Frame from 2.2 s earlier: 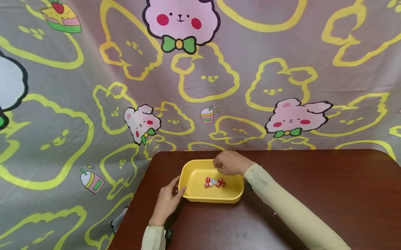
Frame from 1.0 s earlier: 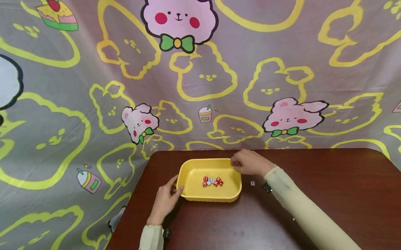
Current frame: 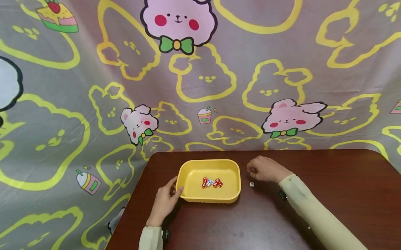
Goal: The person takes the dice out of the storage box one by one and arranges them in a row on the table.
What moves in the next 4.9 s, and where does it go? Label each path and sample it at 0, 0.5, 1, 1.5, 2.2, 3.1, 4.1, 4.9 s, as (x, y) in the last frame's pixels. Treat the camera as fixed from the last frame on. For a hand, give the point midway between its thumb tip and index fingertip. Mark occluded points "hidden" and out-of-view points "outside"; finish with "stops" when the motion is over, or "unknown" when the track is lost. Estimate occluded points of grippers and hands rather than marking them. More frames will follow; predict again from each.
white die: (251, 171) (256, 177) (262, 183) stops
right hand: (251, 175) (259, 179) (261, 183) (260, 184) (261, 185) (259, 182) (246, 176) (231, 173)

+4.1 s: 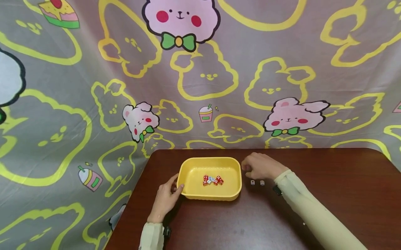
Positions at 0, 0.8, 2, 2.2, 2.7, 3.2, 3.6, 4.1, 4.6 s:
right hand: (247, 174) (232, 171) (215, 170) (213, 169) (209, 170) (206, 171) (206, 171) (210, 173) (211, 174)

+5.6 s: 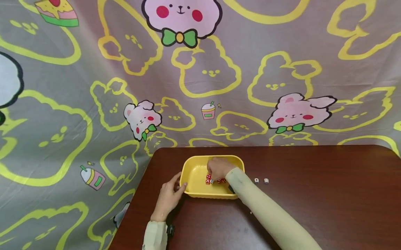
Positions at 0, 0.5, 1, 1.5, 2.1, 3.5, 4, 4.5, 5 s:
right hand: (216, 175) (216, 175) (216, 174) (215, 171) (216, 167) (231, 167) (233, 169) (237, 170) (244, 171)

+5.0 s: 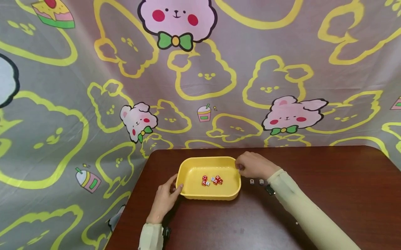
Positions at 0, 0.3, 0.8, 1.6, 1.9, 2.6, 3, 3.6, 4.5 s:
right hand: (240, 172) (243, 172) (251, 175) (265, 178) (267, 181) (270, 182) (271, 183) (268, 182) (254, 174)

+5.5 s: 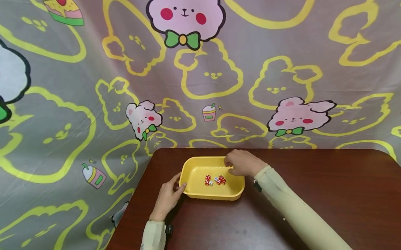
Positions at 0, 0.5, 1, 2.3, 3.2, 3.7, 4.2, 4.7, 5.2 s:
right hand: (229, 170) (220, 170) (213, 172) (214, 176) (217, 177) (217, 177) (217, 172) (221, 170) (228, 168)

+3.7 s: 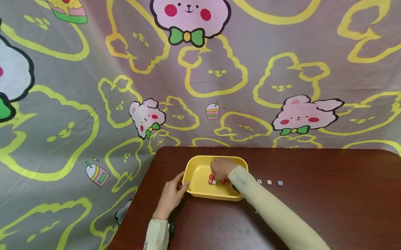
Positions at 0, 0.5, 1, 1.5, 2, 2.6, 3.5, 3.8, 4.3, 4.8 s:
right hand: (220, 176) (220, 171) (225, 169) (231, 168) (238, 166) (250, 167) (267, 173) (275, 175) (285, 179) (291, 182)

